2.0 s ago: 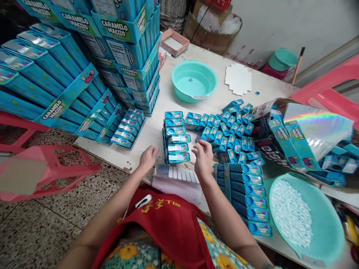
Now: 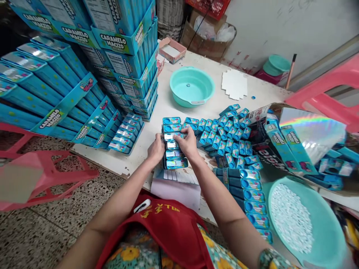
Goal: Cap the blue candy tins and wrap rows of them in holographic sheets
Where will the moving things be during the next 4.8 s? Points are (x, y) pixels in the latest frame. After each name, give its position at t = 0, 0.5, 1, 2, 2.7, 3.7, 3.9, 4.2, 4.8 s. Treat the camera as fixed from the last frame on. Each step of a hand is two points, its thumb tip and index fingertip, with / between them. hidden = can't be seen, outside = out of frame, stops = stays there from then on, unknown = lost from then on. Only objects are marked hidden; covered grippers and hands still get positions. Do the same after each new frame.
holographic sticker strip: hidden hidden hidden (158, 181) (168, 126) (173, 128) stops
left hand: (163, 140)/(164, 137) (161, 170)/(160, 170) (155, 174)/(155, 178) (153, 168)/(154, 169) (161, 127)/(163, 123) (155, 174)/(156, 169) stops

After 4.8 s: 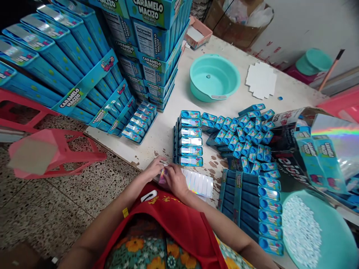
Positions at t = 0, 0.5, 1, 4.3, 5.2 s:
holographic sticker sheet: (187, 182) (185, 179) (182, 178) (182, 178) (180, 186)
holographic sticker strip: hidden (168, 183) (186, 138) hidden hidden
left hand: (164, 167)/(167, 161) (165, 162)/(166, 159) (183, 140)/(184, 139) (143, 148)/(140, 146) (160, 191)/(165, 186)
right hand: (166, 174)/(164, 168) (176, 178)/(173, 181) (194, 136)/(193, 139) (175, 119)/(170, 119) (211, 180)/(210, 182)

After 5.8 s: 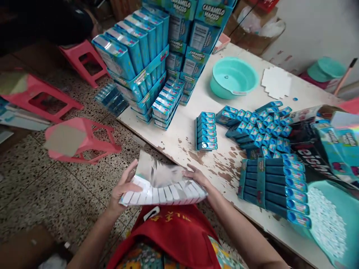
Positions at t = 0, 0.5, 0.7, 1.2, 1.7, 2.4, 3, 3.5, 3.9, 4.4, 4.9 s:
holographic sticker sheet: (163, 184) (156, 185) (161, 178) (180, 178) (191, 186) (199, 169) (206, 160) (204, 161) (204, 161) (212, 157) (208, 157)
holographic sticker strip: hidden hidden hidden hidden hidden hidden hidden hidden (224, 160) (230, 152) (211, 139)
left hand: (139, 184)/(136, 165) (130, 174)/(121, 158) (135, 174)/(126, 154) (154, 170)/(154, 166) (176, 176)/(175, 178) (179, 156)/(178, 159) (219, 156)/(215, 160) (218, 156)/(214, 160) (218, 155)/(214, 159) (232, 153)/(231, 153) (202, 138)/(200, 139)
right hand: (183, 173)/(184, 165) (185, 170)/(186, 156) (194, 172)/(200, 155) (207, 172)/(206, 166) (182, 177)/(180, 177) (217, 162)/(214, 161) (230, 157)/(226, 152) (222, 168)/(222, 156) (227, 167)/(224, 165) (240, 152)/(240, 156) (221, 140)/(221, 143)

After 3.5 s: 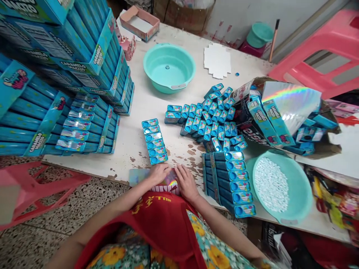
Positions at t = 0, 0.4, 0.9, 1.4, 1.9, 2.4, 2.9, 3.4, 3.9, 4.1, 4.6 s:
holographic sticker sheet: (156, 181) (155, 181) (153, 184) (151, 183) (151, 183) (151, 183) (151, 183) (154, 185) (152, 185) stops
holographic sticker strip: hidden (176, 172) (171, 170) (153, 158) (156, 165) (152, 161) (157, 159) (158, 160) (158, 160) (158, 160) hidden
holographic sticker strip: hidden hidden hidden hidden hidden hidden hidden hidden (170, 177) (169, 172) (151, 155)
left hand: (171, 169)/(168, 174) (170, 168)/(168, 173) (172, 172)/(176, 167) (143, 161)/(143, 160) (154, 166)/(156, 165) (146, 163)/(148, 160) (149, 165)/(149, 164) (167, 172)/(167, 175) (165, 169)/(166, 171) (165, 171)/(171, 166) (146, 155)/(147, 152)
right hand: (178, 179)/(174, 168) (179, 180)/(177, 178) (179, 168)/(181, 172) (163, 156)/(164, 158) (160, 165)/(163, 167) (159, 158)/(160, 160) (169, 155)/(170, 152) (169, 175)/(167, 171) (175, 179)/(174, 181) (176, 172)/(178, 174) (157, 152)/(157, 153)

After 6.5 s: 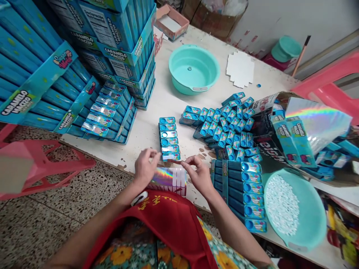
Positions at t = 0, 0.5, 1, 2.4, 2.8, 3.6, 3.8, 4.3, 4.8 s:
holographic sticker strip: (174, 161) (176, 152) (168, 147) (170, 141) (170, 141) hidden hidden hidden hidden
holographic sticker strip: hidden hidden hidden hidden hidden (169, 156) (166, 139) (168, 134) (169, 134)
left hand: (160, 153)/(158, 151) (167, 141)/(160, 133) (163, 148)/(162, 150) (158, 149)/(157, 149) (168, 167)/(167, 172) (171, 160)/(170, 160) (164, 141)/(164, 145) (162, 135)/(161, 135) (161, 167)/(161, 171)
right hand: (184, 163)/(186, 166) (185, 154)/(187, 157) (174, 147)/(177, 150) (182, 141)/(183, 140) (173, 173)/(171, 167) (173, 154)/(175, 157) (170, 137)/(172, 139) (171, 131)/(176, 131) (168, 175)/(166, 169)

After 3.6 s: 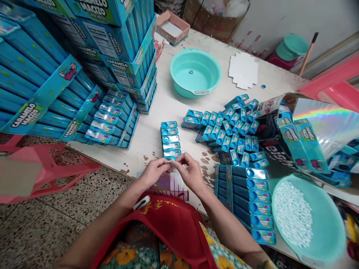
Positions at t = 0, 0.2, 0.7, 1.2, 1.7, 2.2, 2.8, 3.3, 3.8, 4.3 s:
holographic sticker strip: (170, 162) (167, 145) (169, 138) (170, 138) (170, 138) hidden hidden hidden hidden hidden
holographic sticker strip: hidden hidden hidden hidden hidden (166, 145) (168, 131) stops
holographic sticker strip: hidden hidden hidden hidden hidden hidden hidden hidden (162, 178) (163, 158)
left hand: (172, 166)/(171, 166) (165, 147)/(164, 150) (163, 140)/(162, 139) (163, 172)/(163, 176) (161, 169)/(161, 174) (163, 148)/(165, 149) (161, 136)/(160, 135) (160, 172)/(160, 176) (159, 170)/(160, 175) (162, 160)/(164, 162)
right hand: (174, 161)/(176, 164) (171, 142)/(173, 144) (172, 136)/(177, 135) (169, 180)/(167, 174) (170, 184)/(170, 185) (170, 145)/(171, 147) (172, 130)/(173, 127) (171, 172)/(169, 169) (164, 184)/(161, 183) (166, 156)/(168, 158)

